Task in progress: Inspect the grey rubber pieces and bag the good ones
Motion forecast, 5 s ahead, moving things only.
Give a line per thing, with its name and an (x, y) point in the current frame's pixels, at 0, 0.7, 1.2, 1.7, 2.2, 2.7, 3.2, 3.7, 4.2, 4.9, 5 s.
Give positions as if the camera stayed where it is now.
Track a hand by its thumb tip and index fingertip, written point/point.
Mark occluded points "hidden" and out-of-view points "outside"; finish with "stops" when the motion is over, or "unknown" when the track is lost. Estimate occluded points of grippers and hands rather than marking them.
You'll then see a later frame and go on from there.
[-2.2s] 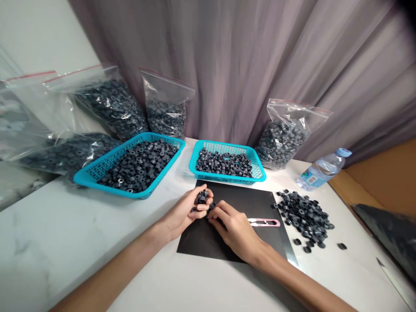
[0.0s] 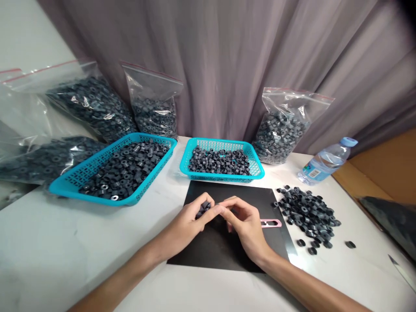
handful of grey rubber pieces: (203, 208) (206, 209) (207, 218) (207, 214) (207, 214) (207, 214) (208, 215) (187, 196) (195, 205) (202, 212) (202, 212)
left hand: (220, 205)/(213, 216) (218, 202)/(215, 213) (218, 202)/(219, 211) (217, 202)/(220, 207) (217, 206)/(221, 207) (213, 203)/(219, 205) (213, 198)/(224, 206) (194, 184)/(201, 188) (202, 188)/(211, 194) (208, 195)/(215, 204) (207, 194)/(215, 203)
right hand: (221, 208)/(219, 209) (228, 209)/(227, 206) (228, 220)/(226, 215) (231, 211)/(231, 208) (233, 209)/(232, 205) (223, 204)/(219, 204) (230, 194)/(224, 193) (208, 225)/(202, 213) (218, 216)/(213, 214) (220, 211)/(213, 205) (220, 209)/(214, 203)

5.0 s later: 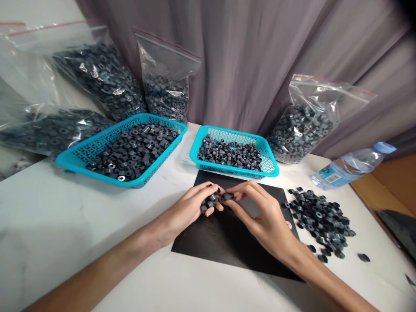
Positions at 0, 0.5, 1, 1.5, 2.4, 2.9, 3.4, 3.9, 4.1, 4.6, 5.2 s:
handful of grey rubber pieces: (211, 202) (211, 202) (213, 193) (214, 203) (214, 200) (216, 203) (216, 198) (215, 200) stops
left hand: (218, 184)/(226, 194) (219, 185)/(224, 193) (224, 193)/(227, 197) (223, 191)/(231, 199) (227, 190)/(231, 196) (223, 187)/(232, 195) (229, 193)/(233, 193) (226, 189)/(232, 194) (225, 191)/(230, 197) (229, 193)/(231, 197) (225, 190)/(229, 194)
right hand: (231, 202)/(225, 195) (232, 201)/(227, 194) (233, 198)/(230, 196) (236, 190)/(231, 197) (233, 200)/(230, 191) (234, 198)/(222, 187) (233, 200)/(229, 184) (236, 196)/(237, 190) (235, 198)/(238, 194) (234, 202)/(232, 198) (240, 190)/(241, 190)

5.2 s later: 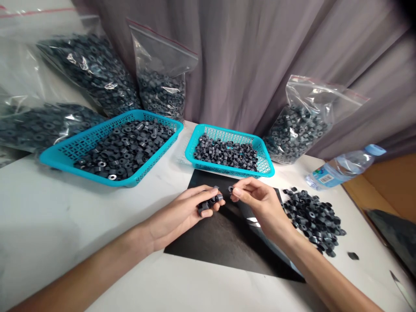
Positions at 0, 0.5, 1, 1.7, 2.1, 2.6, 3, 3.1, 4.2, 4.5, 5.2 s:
handful of grey rubber pieces: (209, 203) (206, 204) (205, 207) (189, 179) (190, 182) (202, 198) (212, 205) (212, 205) (210, 199) (207, 197) (206, 195)
left hand: (220, 191)/(224, 195) (216, 190)/(221, 196) (213, 191)/(219, 197) (196, 168)/(198, 170) (200, 172)/(202, 175) (213, 188)/(217, 194) (223, 190)/(223, 203) (223, 190)/(223, 202) (219, 187)/(219, 198) (213, 186)/(219, 193) (211, 183)/(218, 189)
right hand: (235, 191)/(236, 191) (228, 197)/(231, 191) (218, 208)/(215, 198) (210, 209)/(207, 189) (213, 203)/(212, 201) (228, 193)/(228, 192) (226, 197)/(225, 197) (226, 197)/(225, 197) (240, 186)/(238, 193) (234, 189)/(234, 196) (219, 206)/(213, 203)

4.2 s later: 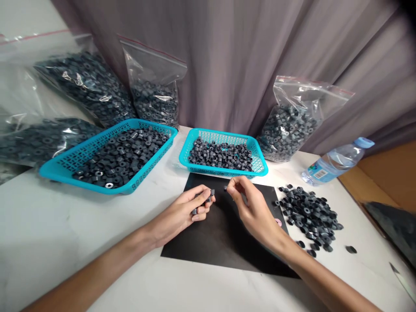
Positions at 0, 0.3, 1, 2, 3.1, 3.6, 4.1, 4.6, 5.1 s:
handful of grey rubber pieces: (203, 202) (200, 200) (199, 198) (179, 183) hidden hidden hidden hidden hidden
clear zip bag of rubber pieces: (291, 122) (291, 122) (291, 122) (291, 122) (279, 121) (296, 115) (284, 123) (294, 121) (294, 116)
left hand: (211, 190)/(212, 200) (206, 189)/(212, 195) (204, 186)/(210, 191) (187, 171)/(191, 175) unknown
right hand: (232, 188)/(231, 195) (227, 191)/(227, 197) (214, 208)/(208, 206) (199, 201)/(195, 203) (301, 88)/(305, 80) (310, 96)/(312, 87) (316, 104)/(314, 105) (351, 97)/(356, 100) (337, 81)/(338, 73)

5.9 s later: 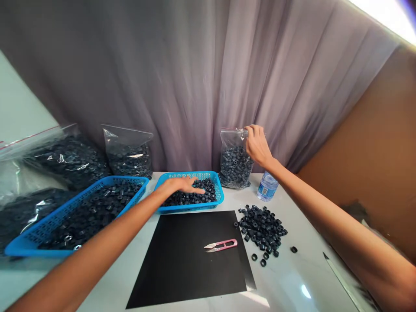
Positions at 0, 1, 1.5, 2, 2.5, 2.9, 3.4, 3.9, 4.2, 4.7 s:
batch of grey rubber pieces: (192, 185) (185, 204) (180, 217) (187, 230) (187, 234) (190, 235) (192, 238) (195, 231) (195, 230) (187, 236)
right hand: (248, 140)/(242, 130) (213, 197)/(214, 191) (217, 200)/(214, 197) (198, 216)/(196, 215) (192, 236)/(190, 227) (201, 273)/(195, 230) (217, 234)/(219, 222) (231, 235)/(237, 238) (237, 223)/(240, 227) (207, 204)/(212, 209)

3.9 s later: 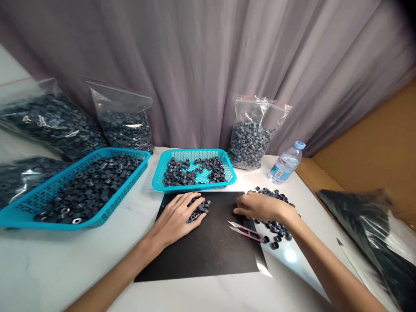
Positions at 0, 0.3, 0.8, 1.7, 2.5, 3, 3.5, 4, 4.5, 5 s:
batch of grey rubber pieces: (199, 209) (199, 208) (189, 213) stops
left hand: (203, 213)/(206, 200) (198, 207)/(200, 199) (189, 204)/(197, 203) (176, 193)/(180, 189) (177, 193)/(181, 189) (177, 195)/(181, 190) (176, 199)/(181, 193) (176, 199)/(182, 192) (189, 212)/(194, 210) (199, 211)/(202, 208)
right hand: (238, 214)/(245, 217) (244, 202)/(246, 207) (214, 182)/(219, 187) (187, 172)/(187, 168) unknown

